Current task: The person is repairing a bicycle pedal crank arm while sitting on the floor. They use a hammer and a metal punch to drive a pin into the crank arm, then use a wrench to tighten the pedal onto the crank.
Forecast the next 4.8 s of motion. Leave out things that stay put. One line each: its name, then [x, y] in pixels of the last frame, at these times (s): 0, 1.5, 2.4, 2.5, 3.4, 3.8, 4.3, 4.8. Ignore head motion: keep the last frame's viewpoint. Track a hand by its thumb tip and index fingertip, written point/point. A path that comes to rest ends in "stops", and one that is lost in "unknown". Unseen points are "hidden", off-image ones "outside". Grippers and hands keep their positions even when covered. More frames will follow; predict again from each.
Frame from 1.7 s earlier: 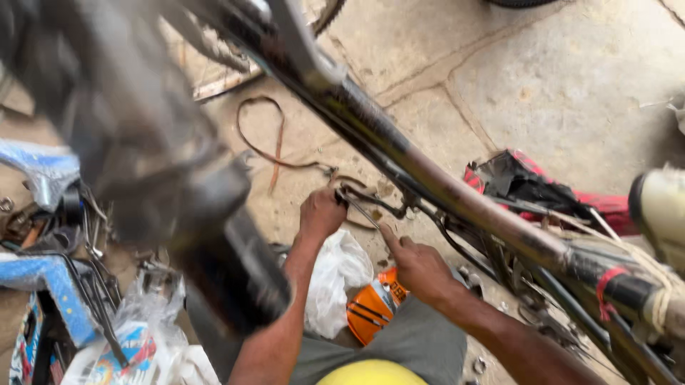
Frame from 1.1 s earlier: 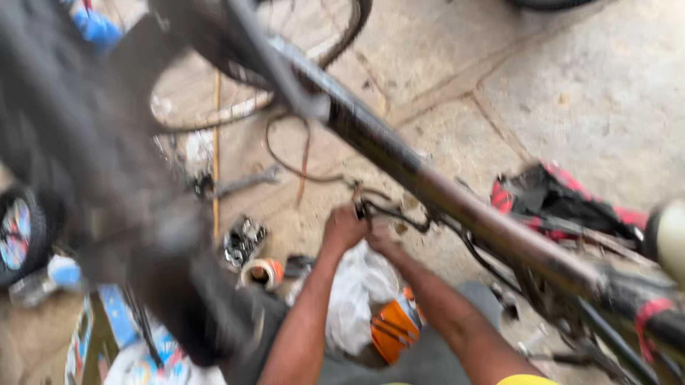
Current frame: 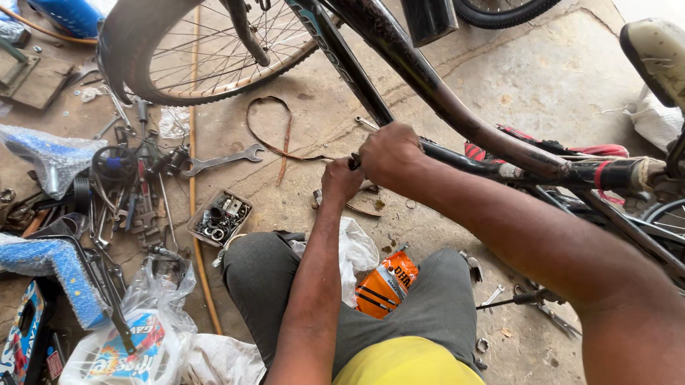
flat dark open-end wrench: hidden hidden [327, 171] [308, 165] [308, 173] [314, 192] [395, 205] [391, 194]
old pedal spindle with yellow end: [353, 163] hidden hidden [343, 180] [348, 174] [357, 184] [371, 181] [371, 184]
bicycle crank arm: hidden hidden [379, 185] [380, 185] [381, 178] [385, 182] [395, 184] [394, 183]
left hand: [366, 165]/[359, 177] [360, 173]/[353, 174] [349, 191]/[340, 189] [348, 189]/[339, 187] [358, 186]/[346, 180] [363, 189]/[356, 185] [370, 190]/[370, 197] [374, 190]/[369, 190]
right hand: [387, 159]/[399, 149] [380, 165]/[387, 158] [295, 161]/[296, 156] [265, 161]/[265, 156] [316, 161]/[302, 156] [303, 181]/[298, 174] [401, 224]/[402, 228] [406, 204]/[408, 206]

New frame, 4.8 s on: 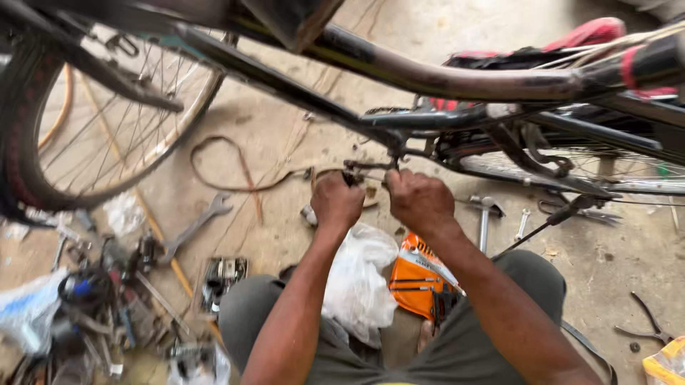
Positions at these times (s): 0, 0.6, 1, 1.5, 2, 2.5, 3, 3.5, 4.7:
flat dark open-end wrench: [375, 179] [313, 187] [339, 184] [380, 179] [363, 180] [361, 205] [360, 222] [382, 179] hidden
old pedal spindle with yellow end: [349, 179] [344, 183] [346, 181] [349, 179] [343, 185] [346, 182] [344, 182] [347, 177] [364, 184]
left hand: [355, 183]/[350, 185] [349, 191]/[347, 199] [352, 187]/[348, 197] [353, 187]/[361, 191] [351, 191]/[360, 193] [352, 188]/[350, 196] [350, 191]/[349, 198] [354, 183]/[359, 192] [369, 192]/[370, 194]
right hand: [394, 181]/[398, 183] [291, 186]/[294, 188] [330, 208]/[325, 210] [404, 193]/[414, 190] [400, 198]/[402, 195] [307, 181]/[313, 179] [347, 215]/[346, 218] [407, 196]/[412, 188] [351, 223]/[348, 218]

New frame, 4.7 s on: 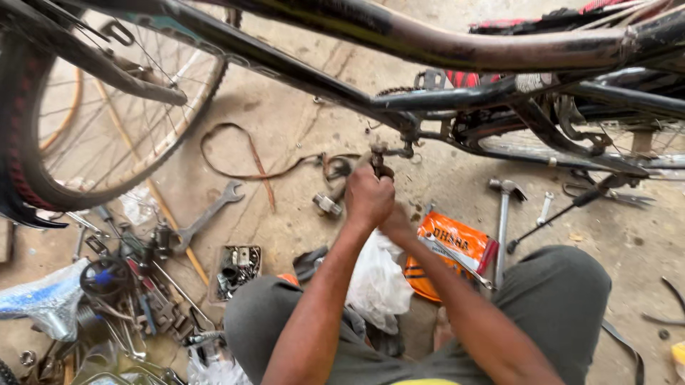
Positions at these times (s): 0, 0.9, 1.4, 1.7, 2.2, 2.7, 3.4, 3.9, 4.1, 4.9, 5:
flat dark open-end wrench: hidden [408, 170] [327, 195] [402, 198] [421, 166] [331, 166] [423, 172] [398, 169] [314, 155] [408, 165] [402, 164]
old pedal spindle with yellow end: [378, 168] [379, 173] [373, 169] [377, 165] [376, 167] [377, 168] [375, 188] [380, 183] [377, 173] [373, 188] [372, 188]
right hand: [364, 209]/[362, 204] [427, 161]/[429, 164] [292, 216]/[289, 210] [396, 207]/[401, 203] [449, 186]/[460, 175] [321, 159]/[317, 158] [434, 195]/[435, 185] [386, 170]/[387, 167] [295, 163]/[287, 160] [422, 184]/[423, 169] [421, 184]/[423, 168]

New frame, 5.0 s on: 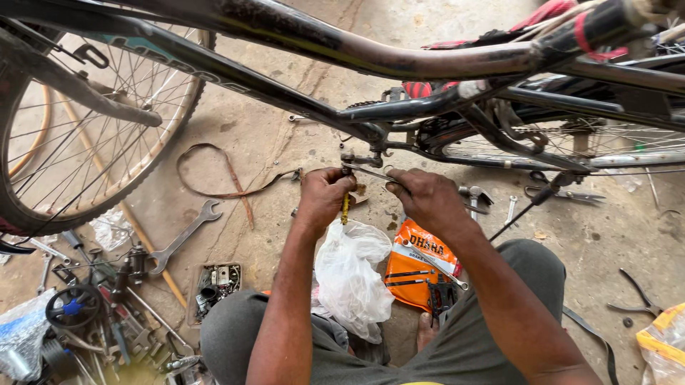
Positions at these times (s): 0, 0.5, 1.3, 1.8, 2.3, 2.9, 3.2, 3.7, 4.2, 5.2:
flat dark open-end wrench: [372, 173] [281, 167] [396, 198] [382, 176] [278, 181] [369, 218] [386, 208] hidden hidden [396, 244]
old pedal spindle with yellow end: [346, 198] [349, 202] [348, 195] [345, 186] [351, 187] [349, 166] [351, 176] [367, 195] [371, 197] [378, 200]
left hand: [354, 179]/[357, 179] [358, 181]/[356, 188] [359, 165]/[357, 179] [362, 183]/[357, 188] [361, 175]/[357, 190] [349, 172]/[344, 170] [370, 196]/[354, 193] [427, 224]/[419, 211] [421, 230]/[417, 218] [189, 274]/[177, 265]
right hand: [391, 191]/[392, 177] [278, 177]/[268, 182] [395, 213]/[397, 222] [398, 191]/[402, 189] [302, 179]/[282, 174] [358, 225]/[357, 225] [382, 227]/[380, 228] [428, 219]/[438, 205] [430, 225]/[437, 211] [299, 304]/[294, 288]

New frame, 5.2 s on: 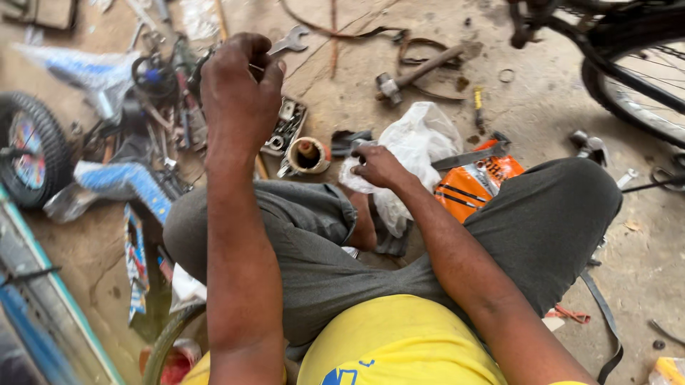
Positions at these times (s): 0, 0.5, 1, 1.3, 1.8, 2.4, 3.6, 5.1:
bicycle crank arm: [520, 30] [520, 30] [520, 30] [520, 30] [569, 39] [571, 53] stops
small oil bottle with red nozzle: hidden hidden [367, 122] [473, 113] [588, 139] [615, 127] [600, 122] [593, 123]
left hand: [282, 66]/[272, 52] [307, 140]/[305, 141] [352, 117]/[343, 116] [467, 48]/[458, 26] [554, 71]/[580, 49] [490, 122]/[506, 113] [525, 112]/[548, 76] [478, 104]/[484, 83]
right hand: [352, 168]/[353, 154] [352, 155]/[356, 140] [364, 148]/[370, 108] [460, 125]/[474, 102] [568, 138]/[612, 128] [584, 124]/[644, 119] [571, 120]/[624, 117] [566, 120]/[609, 120]

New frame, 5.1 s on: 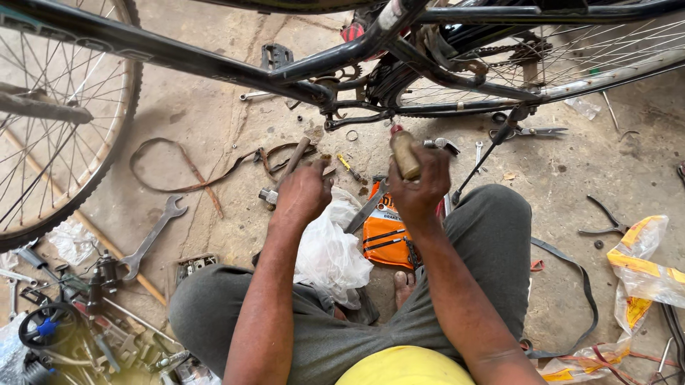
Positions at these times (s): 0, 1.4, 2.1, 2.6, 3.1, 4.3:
small oil bottle with red nozzle: [405, 153] [260, 246] hidden hidden hidden hidden
black bicycle pedal: [414, 253] [414, 253] [417, 257] [420, 259] [367, 209] [399, 181]
white plastic bag: [330, 251] [330, 251] [330, 251] [330, 251] [330, 251] [429, 143]
left hand: [331, 182]/[325, 164] [187, 205]/[169, 204] [287, 181]/[268, 176] [367, 152]/[351, 144] [365, 193]/[353, 182] [398, 168]/[370, 129]
right hand: [390, 159]/[410, 148] [263, 263]/[253, 238] [336, 209]/[334, 194] [405, 249]/[429, 229] [362, 197]/[359, 185] [425, 166]/[417, 169]

